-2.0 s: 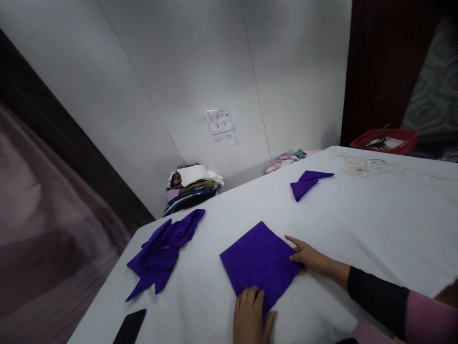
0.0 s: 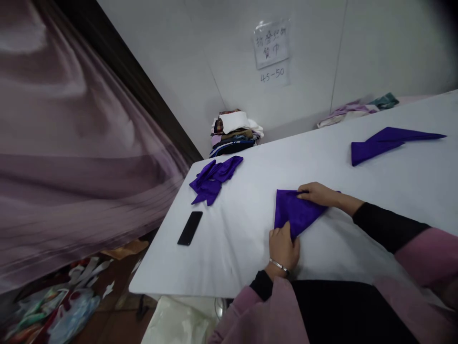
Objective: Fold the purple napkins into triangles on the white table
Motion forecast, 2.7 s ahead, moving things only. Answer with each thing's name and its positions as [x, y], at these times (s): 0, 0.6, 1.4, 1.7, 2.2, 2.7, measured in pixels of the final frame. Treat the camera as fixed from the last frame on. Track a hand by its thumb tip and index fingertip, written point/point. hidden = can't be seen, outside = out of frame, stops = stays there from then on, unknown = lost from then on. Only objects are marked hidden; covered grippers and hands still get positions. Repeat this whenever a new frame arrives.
left hand: [297, 240]/[290, 224] [276, 239]/[270, 221] [277, 241]/[272, 225] [275, 240]/[272, 225] [275, 241]/[273, 228] [275, 243]/[275, 240]
right hand: [298, 197]/[299, 200] [287, 194]/[287, 191] [284, 192]/[285, 188] stops

